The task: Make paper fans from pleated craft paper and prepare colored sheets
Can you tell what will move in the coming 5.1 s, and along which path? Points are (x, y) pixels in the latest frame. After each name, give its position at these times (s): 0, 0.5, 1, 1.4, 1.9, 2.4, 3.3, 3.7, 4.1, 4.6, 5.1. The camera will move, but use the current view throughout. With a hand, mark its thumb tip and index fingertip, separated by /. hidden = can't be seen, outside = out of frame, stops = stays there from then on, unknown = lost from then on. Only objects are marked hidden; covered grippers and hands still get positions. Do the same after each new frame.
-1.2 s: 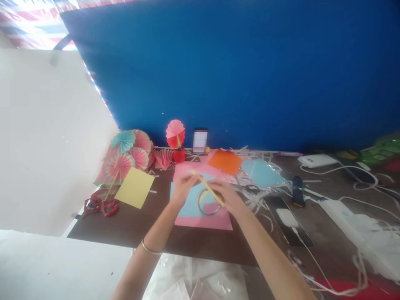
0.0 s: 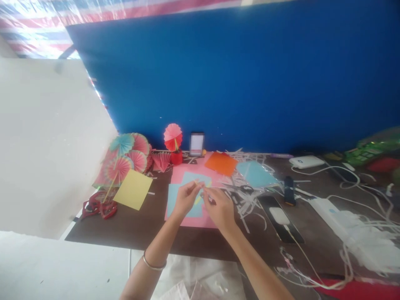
roll of double-sided tape: (210, 201) (213, 195) (208, 186) hidden hidden hidden hidden hidden hidden hidden hidden
narrow yellow paper strip: (200, 187) (197, 201) (190, 200) (192, 185) (191, 183) (191, 184) (190, 184) (190, 185) stops
left hand: (202, 186)/(205, 188) (197, 190)/(192, 179) (193, 193)/(196, 185) (197, 187)/(193, 177) (194, 186)/(193, 180) (193, 188)/(194, 181) (192, 185)/(189, 175) (193, 187)/(190, 175) (194, 188)/(191, 176) (192, 189)/(190, 177) (190, 181)/(190, 177)
right hand: (207, 192)/(202, 189) (209, 189)/(204, 188) (206, 182)/(202, 183) (204, 181)/(201, 185) (202, 180)/(200, 184) (199, 179)/(200, 183) (201, 193)/(194, 187) (202, 194)/(195, 189) stops

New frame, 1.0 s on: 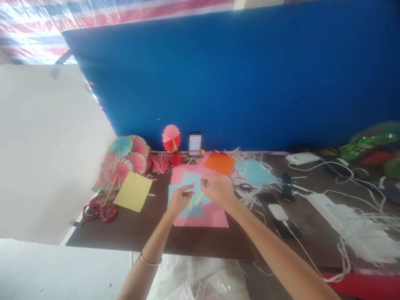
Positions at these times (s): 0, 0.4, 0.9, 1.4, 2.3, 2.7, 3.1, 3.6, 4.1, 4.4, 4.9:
narrow yellow paper strip: (191, 200) (191, 185) (190, 183) (191, 184) (190, 184) (190, 185) (190, 186) (190, 188) (191, 188) (190, 186) (188, 182)
left hand: (193, 193)/(195, 185) (196, 187)/(192, 177) (194, 186)/(192, 180) (193, 188)/(193, 181) (192, 185)/(189, 175) (193, 187)/(189, 175) (194, 188)/(190, 177) (192, 189)/(189, 177) (189, 181)/(189, 177) (187, 178)/(187, 174) (185, 175)/(182, 171)
right hand: (205, 182)/(202, 183) (203, 181)/(201, 184) (201, 179)/(200, 183) (199, 179)/(199, 183) (201, 192)/(193, 187) (201, 194)/(195, 189) (201, 195)/(195, 191) (201, 196)/(194, 192) (200, 196)/(194, 192) (202, 195)/(194, 187) (201, 194)/(193, 186)

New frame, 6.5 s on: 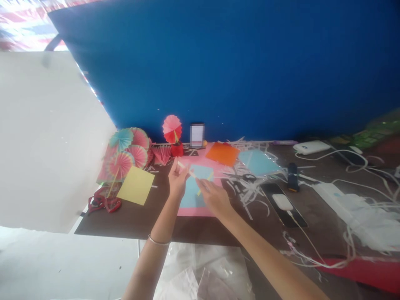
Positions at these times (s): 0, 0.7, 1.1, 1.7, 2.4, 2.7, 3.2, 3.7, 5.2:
roll of double-sided tape: hidden hidden (204, 190) (209, 188) (211, 190) (210, 190) (218, 195) (227, 201) (201, 197)
narrow yellow paper strip: (190, 172) (188, 172) (186, 172) (183, 176) (184, 185) (183, 187) (183, 189) (156, 186) (157, 189)
narrow yellow paper strip: (200, 192) (200, 192) (200, 192) (200, 192) (200, 192) (200, 192) (200, 192) (200, 192) (189, 184)
left hand: (190, 168)/(175, 155) (187, 166)/(170, 152) (185, 166)/(166, 151) (195, 182)/(199, 179) (198, 184)/(201, 187) (198, 187)/(202, 188) (197, 185)/(197, 190) (172, 177)/(176, 173) (192, 182)/(190, 176)
right hand: (207, 188)/(197, 180) (205, 188)/(197, 180) (200, 180)/(196, 180) (206, 181)/(202, 182) (206, 184)/(204, 186) (206, 185)/(203, 187) (207, 187)/(203, 188) (231, 193)/(228, 189) (198, 185)/(194, 173)

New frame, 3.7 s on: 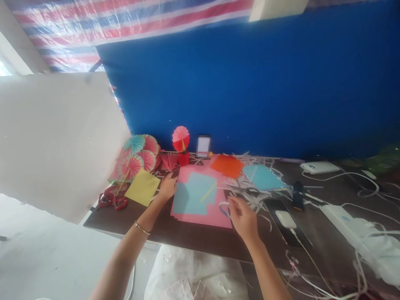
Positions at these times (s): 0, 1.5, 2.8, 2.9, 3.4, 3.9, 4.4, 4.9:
roll of double-sided tape: (227, 209) (203, 202) (201, 202) (202, 202) (202, 199) (205, 195) stops
narrow yellow paper strip: (208, 194) (193, 186) (189, 183) (189, 182) (189, 180) (197, 183) stops
left hand: (177, 183)/(180, 180) (195, 187)/(194, 182) (196, 193)/(196, 187) (196, 193)/(196, 187) (197, 188)/(197, 183) (195, 183)/(199, 185) (198, 183)/(201, 184) (197, 185)/(197, 181)
right hand: (231, 202)/(229, 198) (200, 190)/(198, 180) (197, 190)/(196, 184) (198, 191)/(196, 185) (199, 190)/(198, 193) (201, 190)/(200, 189) (203, 189)/(198, 189) (205, 187)/(201, 189)

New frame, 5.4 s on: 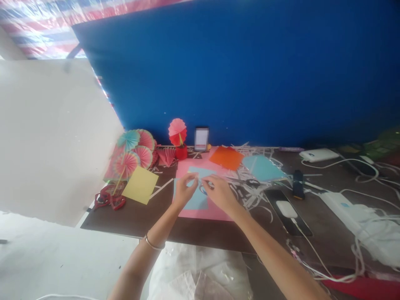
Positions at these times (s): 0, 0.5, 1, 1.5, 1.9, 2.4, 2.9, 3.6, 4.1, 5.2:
narrow yellow paper strip: (198, 181) (195, 191) (195, 179) (194, 180) (197, 180) (196, 178) (196, 179) (196, 177) (198, 180) (200, 197)
right hand: (204, 181)/(201, 184) (205, 182)/(201, 185) (206, 178)/(205, 185) (204, 181)/(204, 189) (202, 184)/(198, 187) (202, 186)/(197, 184) (208, 182)/(205, 185) (205, 185)/(203, 189) (202, 188)/(199, 189) (202, 190)/(199, 191)

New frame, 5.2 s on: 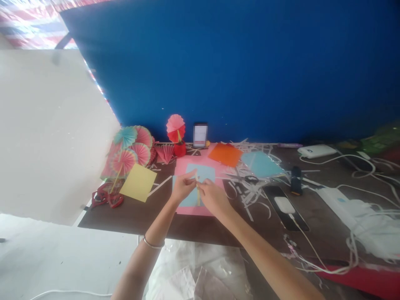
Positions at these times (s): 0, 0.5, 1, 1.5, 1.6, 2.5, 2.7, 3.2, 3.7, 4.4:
narrow yellow paper strip: (199, 194) (198, 196) (200, 182) (202, 188) (207, 197) (201, 181) (201, 181) (198, 179) (201, 177) hidden
left hand: (198, 182)/(197, 169) (199, 179)/(198, 171) (202, 185)/(201, 176) (201, 182)/(200, 176) (201, 182)/(200, 176) (198, 186)/(194, 174) (199, 187)/(196, 176) (197, 178)/(201, 174) stops
right hand: (201, 188)/(198, 188) (204, 188)/(200, 190) (206, 186)/(201, 184) (206, 184)/(201, 185) (205, 183)/(201, 186) (208, 178)/(205, 183) (208, 178)/(205, 183) (207, 182)/(204, 184) (209, 178)/(205, 179) (213, 171)/(210, 176)

